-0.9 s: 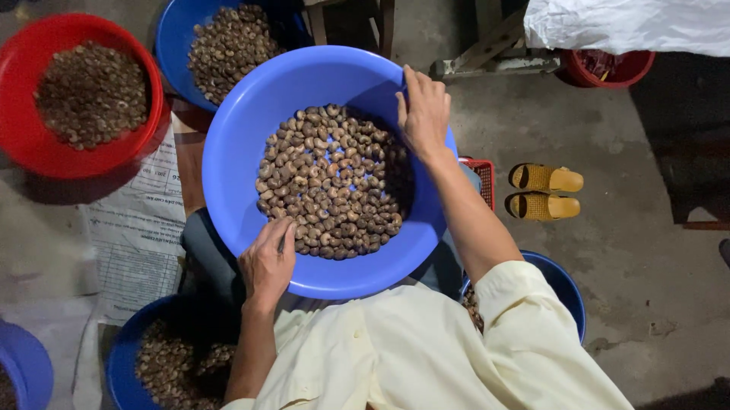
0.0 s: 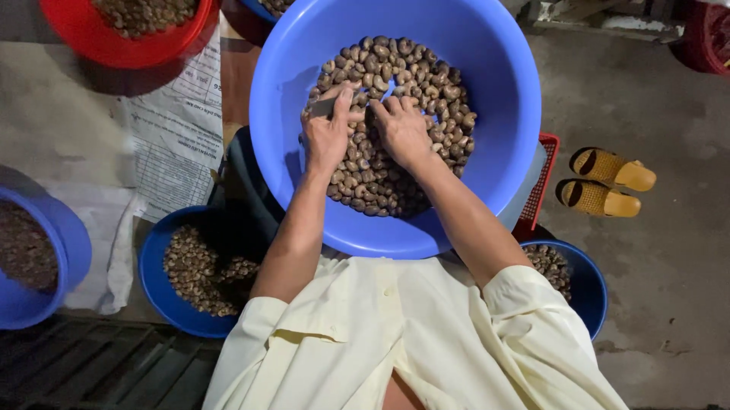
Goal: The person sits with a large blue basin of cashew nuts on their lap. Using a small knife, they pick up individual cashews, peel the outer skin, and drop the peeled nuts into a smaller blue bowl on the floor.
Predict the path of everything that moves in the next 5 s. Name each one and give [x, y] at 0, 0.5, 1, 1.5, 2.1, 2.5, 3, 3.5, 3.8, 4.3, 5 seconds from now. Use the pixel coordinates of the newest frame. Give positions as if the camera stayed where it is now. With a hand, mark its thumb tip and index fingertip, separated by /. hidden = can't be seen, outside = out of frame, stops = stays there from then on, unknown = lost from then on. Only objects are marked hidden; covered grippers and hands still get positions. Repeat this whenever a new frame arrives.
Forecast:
small dark knife: [323, 108] [332, 110] [334, 111] [348, 113] [341, 112] [337, 108] [335, 110] [342, 112] [351, 116] [339, 110] [347, 112]
cashew nut: hidden hidden hidden [386, 113] [379, 110] [380, 105] [378, 104] [383, 106] [382, 104] [377, 101] hidden
left hand: [348, 91]/[355, 83] [356, 99]/[360, 91] [360, 103]/[365, 99] [378, 102]/[385, 95] [368, 101]/[373, 95] [368, 97]/[376, 90] [366, 101]/[373, 93] [376, 98]/[379, 92] [378, 101]/[382, 90] [374, 94]/[378, 86] [369, 103]/[377, 95]
right hand: [378, 121]/[373, 103] [389, 132]/[387, 116] [386, 147]/[384, 131] [381, 112]/[382, 84] [374, 119]/[375, 83] [379, 117]/[382, 76] [379, 114]/[378, 83] [382, 106]/[376, 87] [384, 105]/[378, 89] [387, 99]/[378, 92] [577, 204]/[576, 218]

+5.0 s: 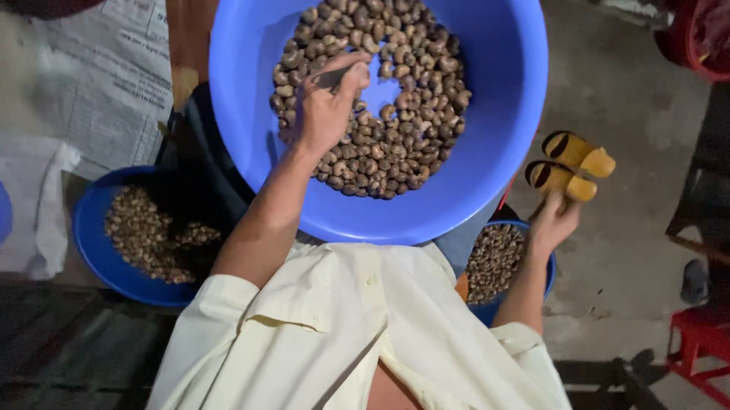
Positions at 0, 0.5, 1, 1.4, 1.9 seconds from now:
right hand: [555, 193]/[551, 207] [569, 183]/[570, 181] [400, 93]/[405, 73] [383, 99]/[390, 88] [377, 69]/[371, 53]

